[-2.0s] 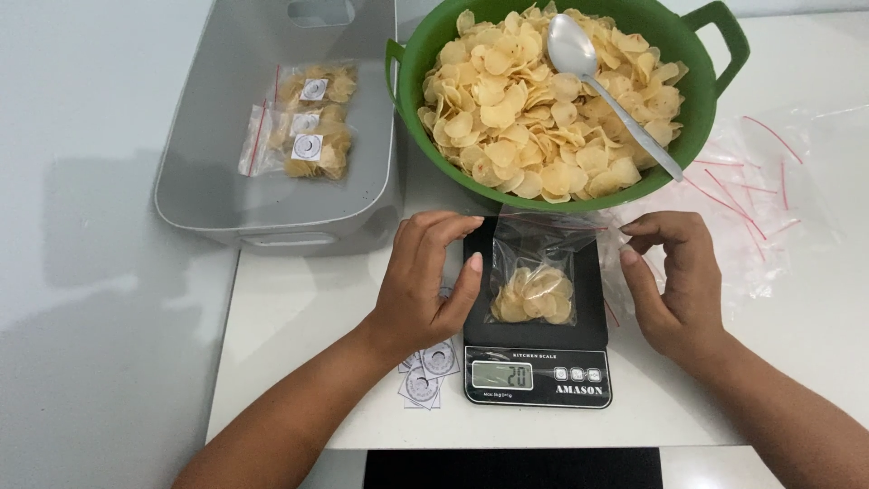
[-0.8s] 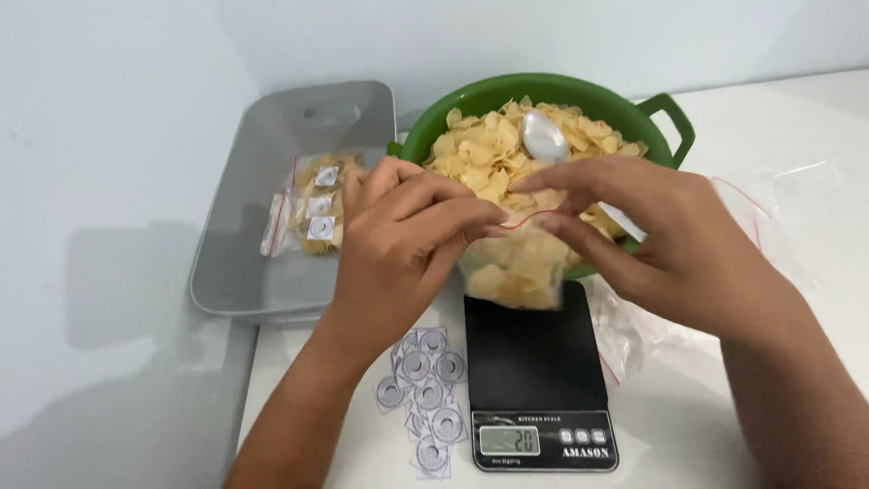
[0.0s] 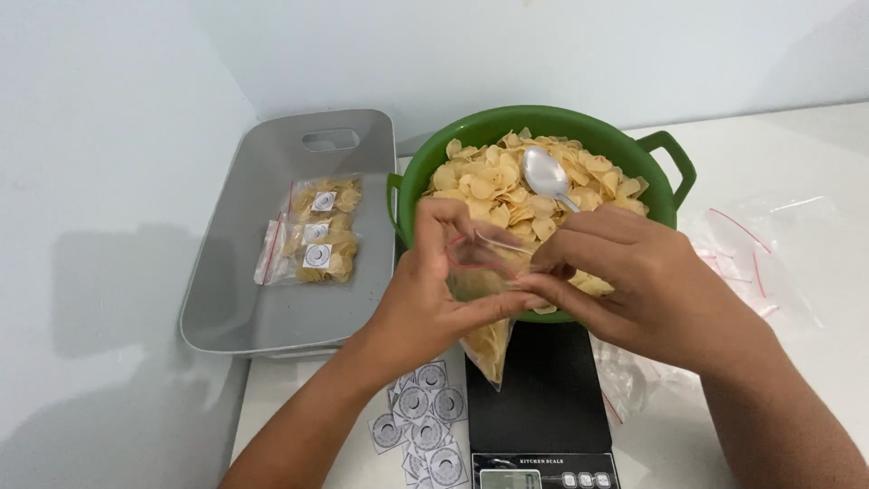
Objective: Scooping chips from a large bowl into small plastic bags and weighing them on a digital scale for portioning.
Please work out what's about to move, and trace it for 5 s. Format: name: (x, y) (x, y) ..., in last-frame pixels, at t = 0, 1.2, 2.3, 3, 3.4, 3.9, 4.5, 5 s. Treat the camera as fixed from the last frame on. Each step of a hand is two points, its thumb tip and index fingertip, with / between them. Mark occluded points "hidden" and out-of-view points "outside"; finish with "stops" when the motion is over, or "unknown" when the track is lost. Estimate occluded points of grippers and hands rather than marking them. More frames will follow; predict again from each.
small clear zip bag of chips: (486, 306) (452, 254) (474, 269) (476, 260) stops
metal spoon: (569, 202) (606, 161) (592, 159) (596, 166) (625, 162) (586, 201) (641, 178) (643, 175)
left hand: (530, 302)/(471, 242) (478, 266)/(442, 163) (505, 296)/(473, 257) (512, 286)/(466, 255) (500, 272)/(473, 234) (499, 277)/(473, 241) (499, 285)/(490, 218) (496, 284)/(480, 221)
right hand: (523, 288)/(544, 281) (621, 157)/(650, 128) (640, 129)/(596, 153) (654, 111)/(617, 152) (709, 92)/(661, 142) (652, 145)/(596, 188) (699, 107)/(647, 160) (720, 95)/(663, 151)

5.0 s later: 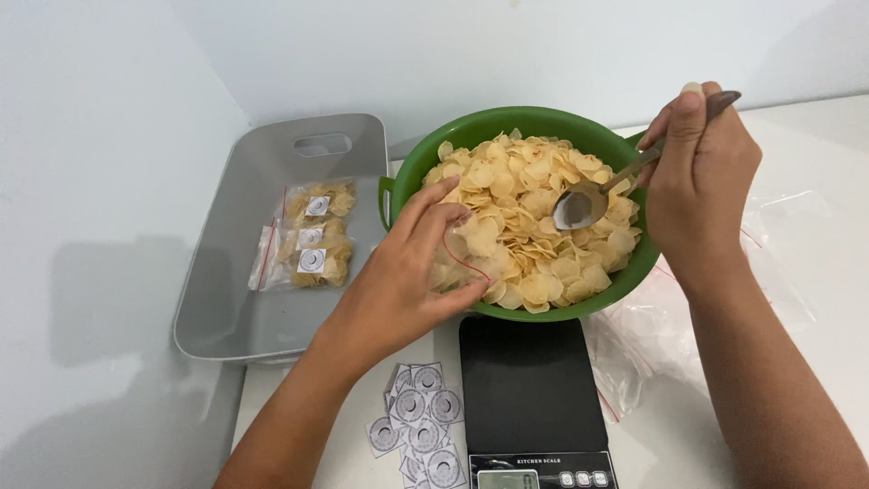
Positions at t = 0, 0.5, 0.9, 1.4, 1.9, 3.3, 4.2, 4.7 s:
small clear zip bag of chips: (459, 261) (467, 260) (466, 260) (464, 249) (463, 245) (469, 245) (463, 245) (469, 293)
metal spoon: (629, 171) (608, 178) (608, 167) (612, 168) (645, 152) (600, 166) (614, 155) (557, 209)
left hand: (486, 283)/(469, 221) (493, 281)/(478, 216) (493, 281)/(475, 213) (502, 272)/(467, 196) (495, 265)/(466, 194) (501, 273)/(470, 189) (497, 260)/(462, 172) (503, 290)/(477, 234)
right hand: (700, 91)/(648, 147) (654, 100)/(621, 159) (669, 94)/(636, 142) (706, 86)/(665, 140) (771, 81)/(706, 122) (663, 98)/(636, 142) (720, 103)/(676, 138) (558, 238)/(551, 234)

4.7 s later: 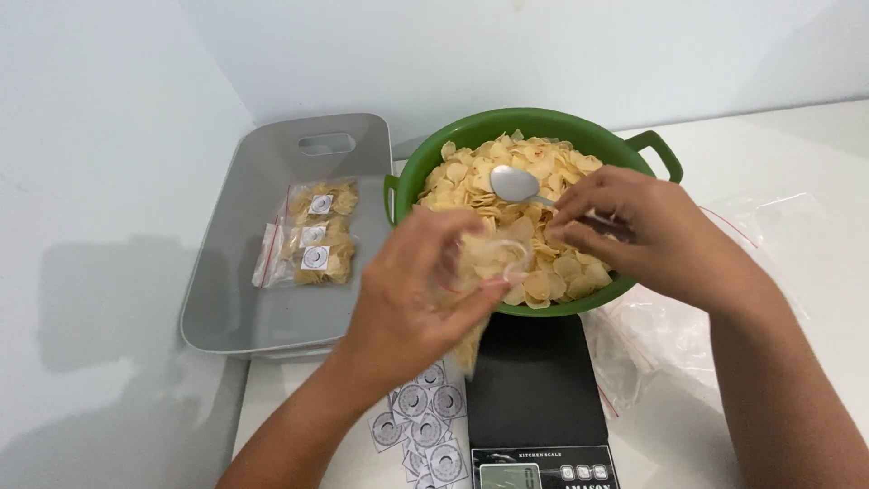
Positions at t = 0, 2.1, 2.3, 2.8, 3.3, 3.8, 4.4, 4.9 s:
small clear zip bag of chips: (475, 285) (547, 361) (547, 361) (538, 355) (537, 356) (533, 360) (484, 346) (478, 314)
metal spoon: (559, 206) (565, 237) stops
left hand: (508, 284)/(483, 229) (513, 296)/(507, 268) (516, 305)/(514, 277) (514, 345)/(517, 322) (520, 348)/(528, 314) (521, 341)/(525, 327) (494, 300)/(501, 281) (501, 331)/(497, 228)

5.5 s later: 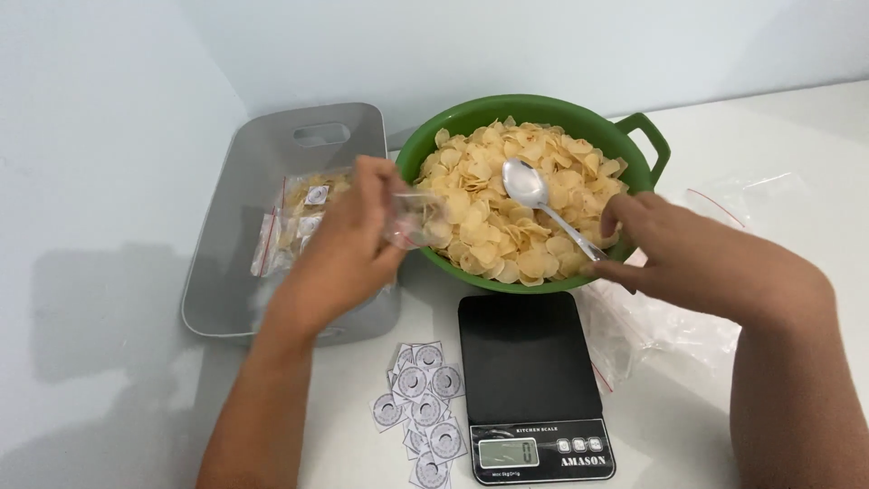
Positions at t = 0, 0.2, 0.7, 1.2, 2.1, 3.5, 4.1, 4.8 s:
small clear zip bag of chips: (407, 228) (461, 223) (431, 215) (464, 228) (463, 217) stops
metal spoon: (559, 220) (563, 213) (584, 136) (622, 140) (590, 128) (640, 116) (593, 132) (589, 111)
left hand: (397, 234)/(397, 191) (456, 246)/(453, 195) (447, 208)/(432, 174) (476, 255)/(465, 192) (491, 246)/(457, 188) (486, 239)/(455, 190) (485, 241)/(455, 189) (490, 250)/(459, 190)
right hand: (592, 264)/(612, 252) (603, 251)/(599, 244) (635, 116)/(595, 124) (662, 124)/(627, 143) (679, 107)/(650, 135) (662, 113)/(633, 144) (634, 110)/(614, 142) (600, 137)/(584, 158)

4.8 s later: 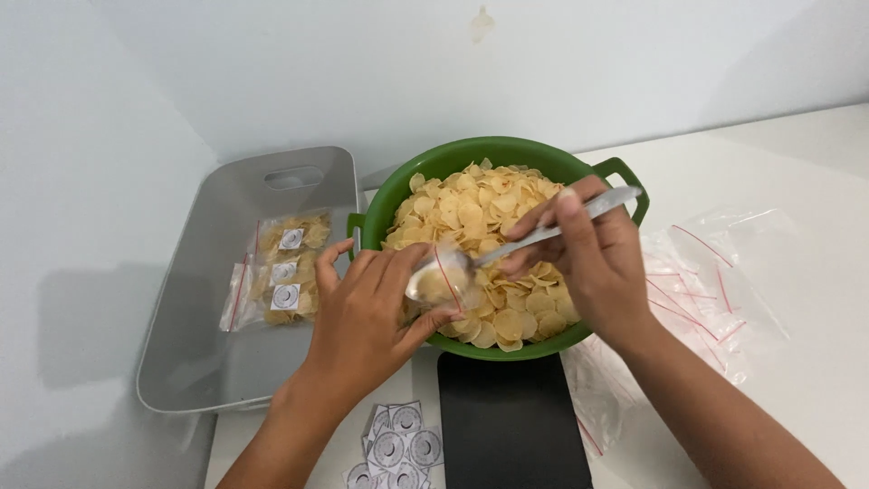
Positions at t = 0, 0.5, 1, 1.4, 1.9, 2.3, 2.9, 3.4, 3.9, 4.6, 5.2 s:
metal spoon: (523, 242) (576, 189) (583, 203) (563, 206) (542, 218) (563, 211) (552, 222) (583, 204) (626, 210) (562, 210) (578, 199)
right hand: (567, 200)/(552, 220) (616, 175)/(590, 181) (647, 171)/(610, 186) (617, 168)/(587, 193) (578, 167)/(556, 206) (607, 164)/(592, 196) (601, 165)/(580, 206) (661, 147)/(612, 189) (645, 139)/(625, 195) (597, 157)/(574, 195) (630, 146)/(607, 186)

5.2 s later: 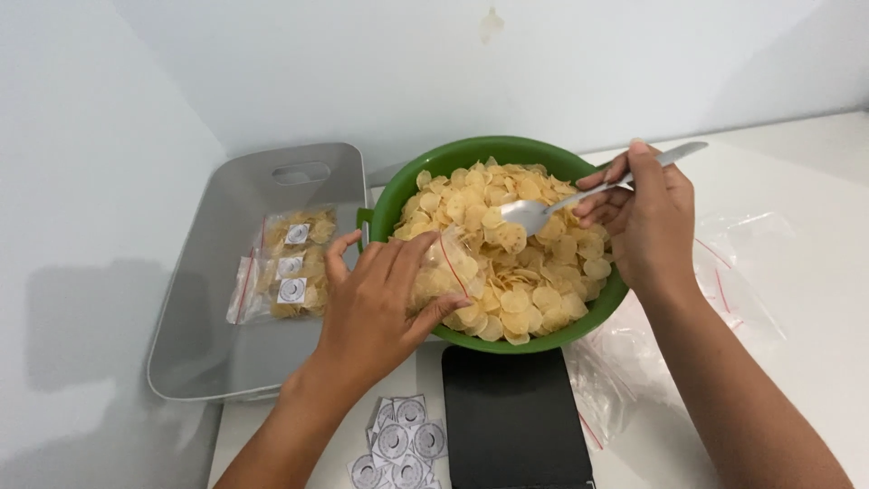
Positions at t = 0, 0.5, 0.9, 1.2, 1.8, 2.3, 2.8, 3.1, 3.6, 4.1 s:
small clear zip bag of chips: (439, 272) (437, 275) (440, 271) (433, 270) (410, 265) (446, 339) (498, 428) (516, 428) (500, 402) (500, 402)
metal spoon: (587, 193) (533, 227) (601, 200) (549, 219) (579, 190) (546, 217) (544, 262) (511, 297) stops
left hand: (467, 301)/(435, 236) (469, 304)/(436, 242) (467, 299)/(436, 236) (460, 292)/(431, 235) (416, 272)/(400, 219) (485, 392)/(470, 263) (531, 433)/(550, 396) (519, 426)/(531, 390) (493, 358)/(480, 304) (455, 327)/(458, 299)
right hand: (636, 145)/(613, 183) (576, 183)/(553, 217) (677, 171)/(624, 196) (614, 224)/(574, 237) (629, 162)/(599, 187) (560, 199)/(587, 203) (581, 265)/(612, 243) (533, 386)/(531, 361) (505, 262)/(506, 257) (517, 249)/(511, 257)

